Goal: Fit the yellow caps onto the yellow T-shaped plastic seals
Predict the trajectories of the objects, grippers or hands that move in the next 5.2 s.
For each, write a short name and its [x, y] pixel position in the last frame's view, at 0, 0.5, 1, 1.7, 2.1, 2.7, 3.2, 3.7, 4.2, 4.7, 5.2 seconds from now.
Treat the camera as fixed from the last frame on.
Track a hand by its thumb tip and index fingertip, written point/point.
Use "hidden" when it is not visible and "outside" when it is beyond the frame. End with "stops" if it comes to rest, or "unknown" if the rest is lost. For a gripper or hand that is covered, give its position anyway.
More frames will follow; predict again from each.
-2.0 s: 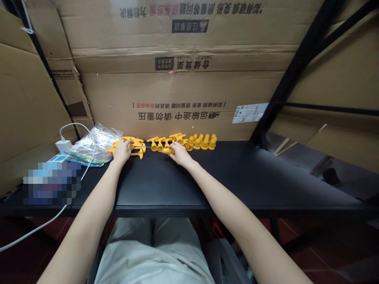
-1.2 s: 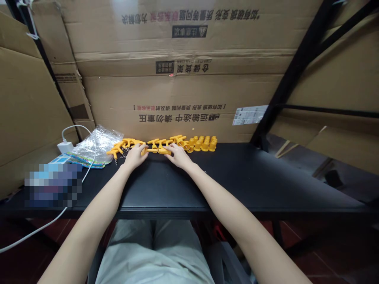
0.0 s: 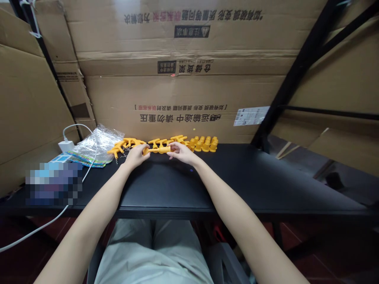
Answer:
right hand: [166, 152]/[167, 147] [167, 144]/[171, 153] [166, 150]/[168, 148] [165, 147]/[169, 152] [165, 144]/[170, 153] [165, 152]/[164, 148] [163, 152]/[165, 149] [164, 154]/[163, 150] [162, 156]/[165, 156] [162, 154]/[166, 158] [163, 154]/[164, 156]

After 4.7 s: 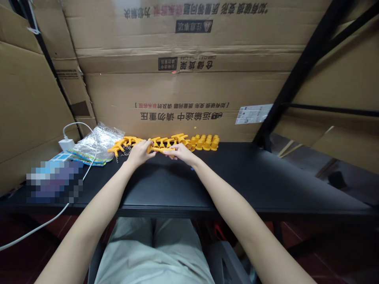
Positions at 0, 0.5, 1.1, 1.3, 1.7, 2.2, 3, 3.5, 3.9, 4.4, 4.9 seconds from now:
yellow plastic cap: [168, 151] [168, 152] [181, 140] [181, 138] hidden hidden hidden hidden hidden hidden hidden
yellow T-shaped plastic seal: [153, 148] [154, 149] [171, 131] [171, 136] hidden hidden hidden hidden hidden hidden hidden
yellow plastic cap: hidden hidden hidden hidden hidden hidden [200, 145] [189, 134] [175, 142] stops
yellow T-shaped plastic seal: hidden hidden hidden hidden hidden hidden [140, 153] [140, 153] [142, 152] [142, 153] [133, 137]
left hand: [154, 151]/[153, 147] [153, 152]/[153, 147] [151, 154]/[151, 140] [151, 153]/[151, 142] [150, 154]/[151, 143] [150, 154]/[150, 146] [128, 147]/[132, 144] [125, 152]/[129, 145] [133, 160]/[142, 148] [137, 156]/[144, 155] [137, 139]/[137, 137]
right hand: [163, 152]/[167, 157] [163, 153]/[164, 155] [178, 144]/[175, 136] [179, 142]/[173, 138] [176, 147]/[173, 133] [198, 150]/[198, 138] [197, 144]/[199, 143] [188, 138]/[188, 132] [176, 145]/[173, 140] [174, 147]/[171, 142] [174, 148]/[171, 142]

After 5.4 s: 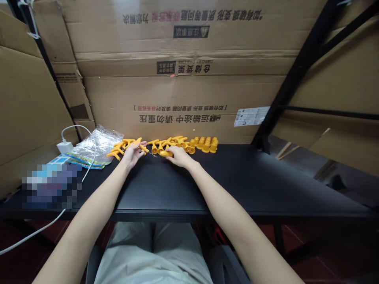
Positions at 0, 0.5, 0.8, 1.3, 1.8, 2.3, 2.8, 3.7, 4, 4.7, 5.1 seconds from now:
left hand: [141, 143]/[141, 140] [140, 144]/[142, 138] [139, 145]/[141, 139] [148, 148]/[146, 138] [151, 153]/[151, 144] [148, 154]/[149, 149] stops
right hand: [167, 157]/[164, 152] [163, 162]/[161, 156] [163, 161]/[161, 157] [165, 151]/[163, 147] [164, 152]/[161, 146] [166, 152]/[167, 148] [166, 153]/[165, 146] [169, 139]/[168, 155] [165, 147]/[166, 151] [165, 143]/[169, 152] [166, 146]/[164, 143]

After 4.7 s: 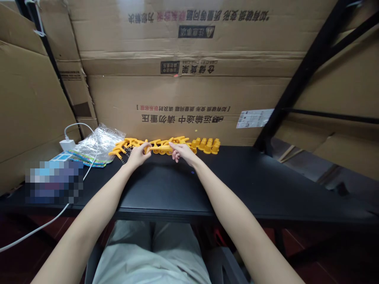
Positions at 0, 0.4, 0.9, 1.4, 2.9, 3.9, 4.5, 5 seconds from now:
yellow plastic cap: [166, 148] [166, 148] [165, 149] [166, 150] [166, 148] [188, 135] [175, 145] hidden
yellow T-shaped plastic seal: [150, 148] [150, 149] [150, 150] [150, 150] [151, 150] [174, 128] [167, 138] hidden
left hand: [149, 153]/[151, 148] [151, 153]/[150, 148] [153, 153]/[151, 149] [153, 153]/[151, 149] [153, 153]/[151, 149] [151, 149]/[150, 138] [151, 152]/[153, 147] [151, 154]/[152, 151]
right hand: [167, 143]/[170, 153] [168, 146]/[166, 143] [168, 147]/[166, 147] [168, 142]/[170, 152] [168, 145]/[166, 149] [189, 132]/[190, 134] [172, 146]/[167, 142] [191, 140]/[188, 133]

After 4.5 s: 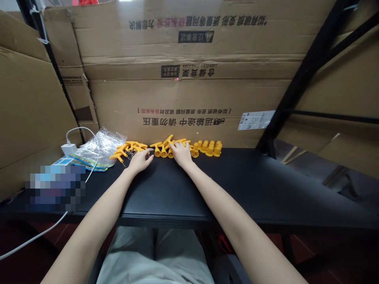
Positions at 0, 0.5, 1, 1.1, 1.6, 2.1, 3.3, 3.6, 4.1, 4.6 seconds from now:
yellow plastic cap: hidden hidden [206, 146] [205, 145] [203, 133] [178, 140] [164, 154] stops
yellow T-shaped plastic seal: hidden hidden hidden hidden hidden [121, 150] [147, 154] stops
left hand: [153, 156]/[154, 150] [152, 157]/[154, 154] [151, 159]/[152, 159] [150, 159]/[152, 159] [122, 158]/[122, 156] [120, 153]/[122, 152] [147, 156]/[149, 152] stops
right hand: [174, 149]/[169, 144] [192, 142]/[189, 135] [195, 147]/[192, 148] [195, 147]/[192, 149] [197, 134]/[200, 130] [176, 145]/[180, 138] [167, 159]/[165, 152] [169, 149]/[166, 152] [168, 148]/[170, 157] [166, 154]/[168, 152]

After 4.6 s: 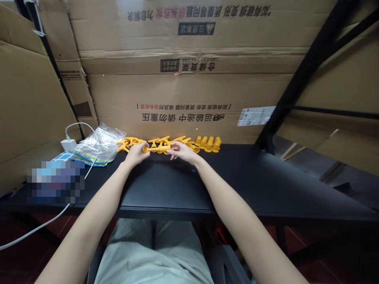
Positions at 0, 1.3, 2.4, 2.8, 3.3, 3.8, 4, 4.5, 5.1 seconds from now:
left hand: [148, 152]/[149, 148] [151, 152]/[148, 148] [151, 152]/[148, 148] [151, 153]/[149, 149] [152, 153]/[148, 149] [152, 153]/[149, 149] [152, 153]/[148, 149] [152, 153]/[149, 148] [156, 154]/[150, 141]
right hand: [165, 150]/[167, 147] [166, 147]/[167, 149] [165, 151]/[166, 149] [165, 146]/[168, 154] [165, 152]/[165, 146] [164, 151]/[165, 149] [164, 149]/[165, 150] [164, 145]/[168, 154] [168, 141]/[167, 146]

